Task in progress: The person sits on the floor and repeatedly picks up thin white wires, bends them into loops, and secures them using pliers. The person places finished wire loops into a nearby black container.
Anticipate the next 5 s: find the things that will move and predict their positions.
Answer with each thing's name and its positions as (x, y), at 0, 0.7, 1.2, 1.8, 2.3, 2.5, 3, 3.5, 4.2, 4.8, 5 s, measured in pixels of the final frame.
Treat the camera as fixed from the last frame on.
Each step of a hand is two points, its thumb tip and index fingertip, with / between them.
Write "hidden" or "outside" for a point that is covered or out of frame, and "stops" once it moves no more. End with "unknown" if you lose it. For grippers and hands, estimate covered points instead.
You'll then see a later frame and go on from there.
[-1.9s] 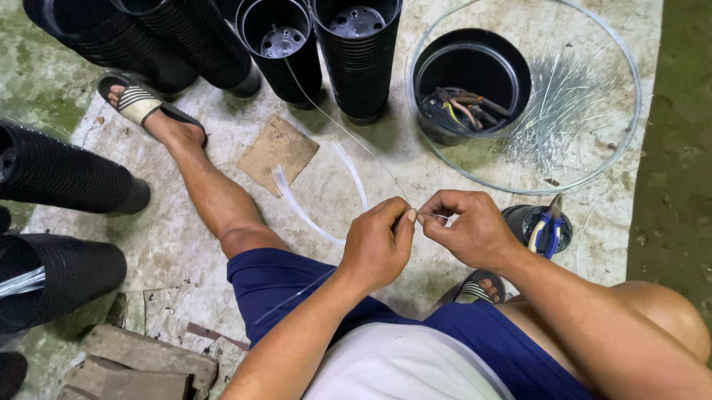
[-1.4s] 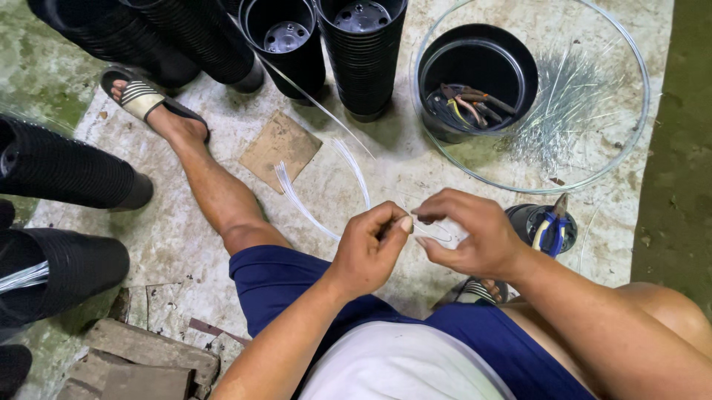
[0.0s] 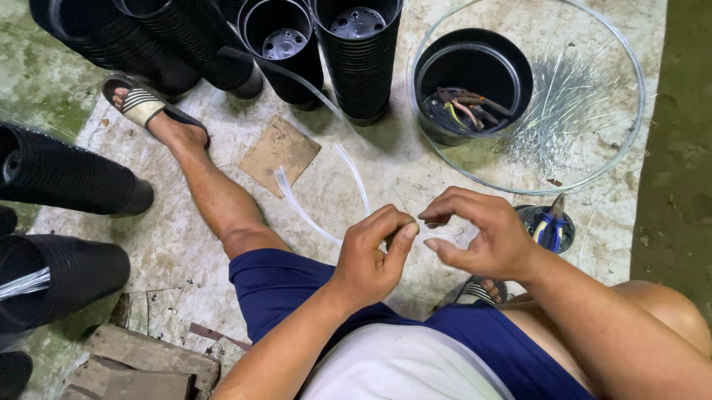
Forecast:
long thin wire strands with hooked end: (392, 189) (392, 196) (416, 233) (425, 205) (448, 210) (457, 211) (447, 203) (447, 200) (432, 190) (415, 198) (414, 196)
left hand: (413, 229)/(410, 233) (412, 234)/(409, 234) (415, 238)/(413, 256) (415, 217)/(418, 201) (446, 218)/(451, 222) (444, 222)/(450, 214) (440, 211)/(448, 207) (448, 203)/(446, 198) (432, 195)/(436, 189) (420, 198)/(422, 197) (420, 198)/(421, 196)
right hand: (435, 244)/(430, 221) (422, 232)/(422, 234) (428, 257)/(424, 244) (440, 198)/(442, 203) (456, 188)/(475, 209) (464, 185)/(480, 205) (481, 177)/(474, 190) (466, 184)/(461, 194) (463, 161)/(457, 176) (522, 142)/(517, 120) (518, 143)/(520, 140)

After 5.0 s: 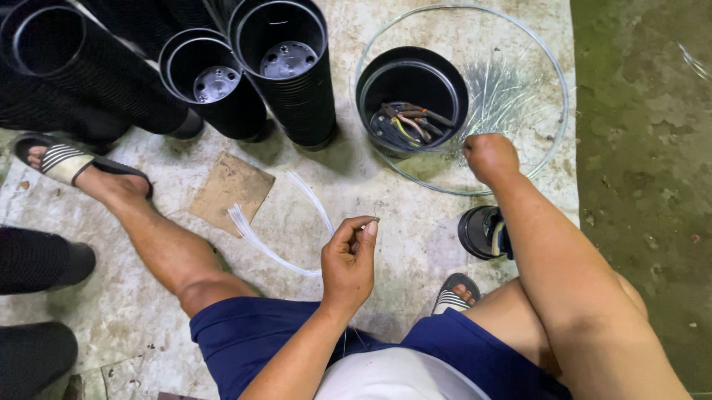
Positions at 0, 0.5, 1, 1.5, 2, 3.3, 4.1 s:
long thin wire strands with hooked end: (369, 226) (349, 211) (343, 196) (364, 207) (364, 219) (359, 237) (359, 246)
short thin tie wire: (466, 144) (502, 100) (379, 205) (377, 204) (381, 203) (378, 218) (373, 233)
left hand: (375, 227)/(377, 223) (352, 213)/(353, 207) (347, 198)/(347, 190) (365, 214)/(370, 206) (367, 225)/(360, 212) (356, 245)/(356, 236) (360, 257)/(360, 249)
right hand: (464, 151)/(465, 148) (524, 95)/(528, 94) (389, 206)/(386, 199) (393, 196)/(385, 192) (394, 194)/(392, 198) (385, 215)/(380, 218) (385, 226)/(381, 230)

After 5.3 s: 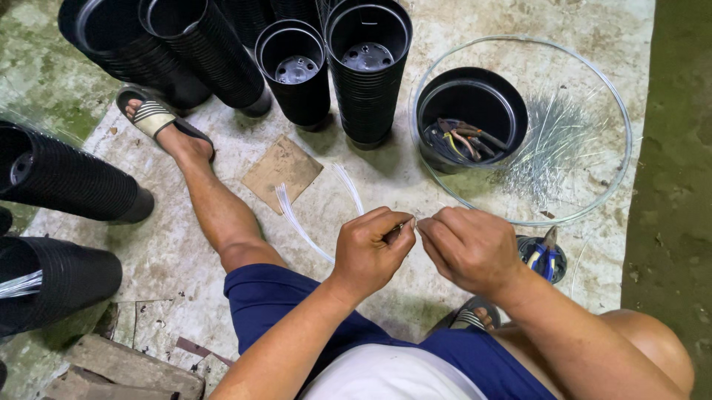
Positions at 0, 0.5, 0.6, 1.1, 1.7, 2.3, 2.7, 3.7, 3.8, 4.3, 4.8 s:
long thin wire strands with hooked end: (409, 224) (417, 255) (420, 262) (409, 227) (406, 213) (409, 225) (415, 247) (403, 222) (402, 223) (408, 242) (411, 246)
short thin tie wire: (418, 221) (432, 250) (433, 258) (417, 225) (416, 214) (418, 224) (427, 241) (411, 221) (412, 222) (417, 239) (419, 243)
left hand: (411, 225)/(410, 219) (418, 263)/(421, 262) (418, 273)/(424, 271) (406, 232)/(408, 227) (406, 220)/(404, 211) (409, 228)/(409, 222) (413, 256)/(419, 252) (401, 223)/(400, 218) (402, 225)/(402, 219) (409, 248)/(409, 242) (412, 253)/(408, 248)
right hand: (421, 232)/(424, 226) (443, 249)/(438, 248) (444, 259)/(442, 259) (427, 234)/(423, 234) (424, 228)/(427, 222) (421, 233)/(423, 229) (437, 240)/(436, 239) (415, 232)/(418, 224) (413, 234)/(417, 224) (425, 240)/(427, 235) (424, 237)/(420, 239)

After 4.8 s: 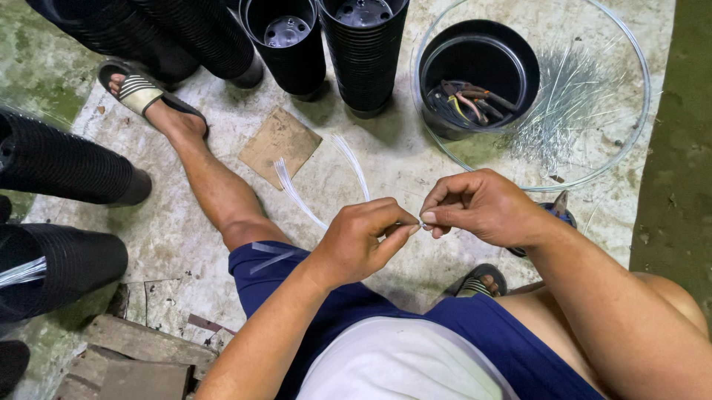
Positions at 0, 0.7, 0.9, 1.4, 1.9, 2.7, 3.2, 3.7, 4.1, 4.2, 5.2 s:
long thin wire strands with hooked end: (414, 226) (401, 222) (402, 222) (406, 228) (416, 234) (405, 231) (410, 239) (414, 246) (411, 244) (411, 244) (401, 244)
short thin tie wire: (423, 222) (411, 217) (412, 219) (414, 227) (425, 232) (420, 230) (426, 237) hidden hidden hidden hidden
left hand: (415, 232)/(411, 228) (401, 228)/(402, 222) (399, 229)/(403, 221) (406, 238)/(404, 231) (413, 241)/(409, 236) (415, 234)/(414, 240) (419, 245)/(414, 244) (419, 253)/(406, 252) (413, 255)/(405, 255) (411, 255)/(406, 254) (406, 252)/(394, 250)
right hand: (428, 215)/(423, 218) (430, 232)/(422, 211) (416, 235)/(418, 215) (420, 237)/(421, 224) (426, 246)/(427, 241) (427, 240)/(427, 226) (437, 240)/(434, 238) (433, 242)/(433, 250) (430, 245)/(433, 253) (428, 244)/(432, 254) (423, 244)/(429, 251)

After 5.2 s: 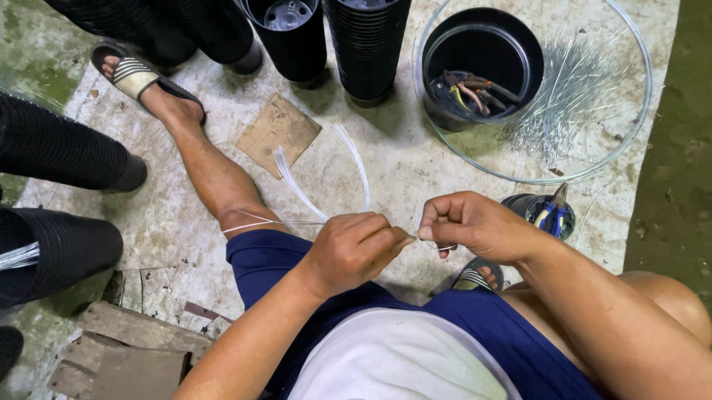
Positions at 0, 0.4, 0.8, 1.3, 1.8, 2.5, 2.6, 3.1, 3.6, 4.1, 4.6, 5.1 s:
long thin wire strands with hooked end: (400, 236) (401, 235) (401, 234) (398, 218) (394, 131) (415, 142) (400, 141) (386, 135) (384, 130) (386, 139) stops
blue and cream handled pliers: (553, 211) (553, 211) (553, 211) (553, 211) (553, 211) (553, 211) (553, 211) (541, 205) (428, 180) (255, 233) (269, 239) (279, 239)
left hand: (406, 244)/(394, 241) (402, 246)/(388, 249) (404, 240)/(395, 237) (399, 220)/(398, 210) (416, 223)/(406, 186) (403, 227)/(403, 214) (403, 229)/(404, 219) (388, 233)/(394, 219) (353, 220)/(352, 210) (347, 218)/(344, 212) stops
right hand: (422, 235)/(428, 243) (420, 232)/(422, 242) (425, 235)/(428, 242) (424, 225)/(422, 220) (409, 203)/(408, 206) (539, 198)/(567, 202) (537, 208)/(564, 211) (527, 222)/(543, 237) (475, 196)/(481, 176) (396, 237)/(394, 219) (396, 247)/(396, 230) (394, 246)/(398, 236)

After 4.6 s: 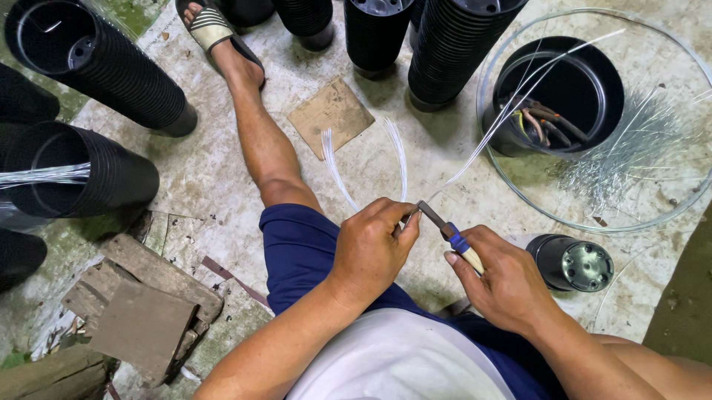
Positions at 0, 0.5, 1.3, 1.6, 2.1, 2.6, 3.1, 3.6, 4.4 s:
long thin wire strands with hooked end: (481, 150) (479, 146) (472, 142) (472, 145) (480, 149) (488, 152) (494, 157) (512, 165) (490, 147)
blue and cream handled pliers: (453, 237) (452, 237) (453, 237) (454, 239) (456, 243) (458, 244) (462, 247) (471, 256) (460, 246)
left hand: (417, 217)/(414, 208) (415, 216)/(414, 208) (417, 212)/(420, 212) (415, 212)/(419, 214) (413, 212)/(422, 217) (411, 213)/(421, 218) (416, 218)/(429, 224) (424, 223)/(435, 231) (420, 216)/(421, 203)
right hand: (452, 260)/(453, 243) (449, 258)/(453, 249) (447, 256)/(442, 238) (447, 255)/(446, 236) (449, 262)/(443, 259) (445, 259)/(440, 249) (447, 258)/(441, 242) (449, 257)/(449, 241) (448, 251)/(450, 239)

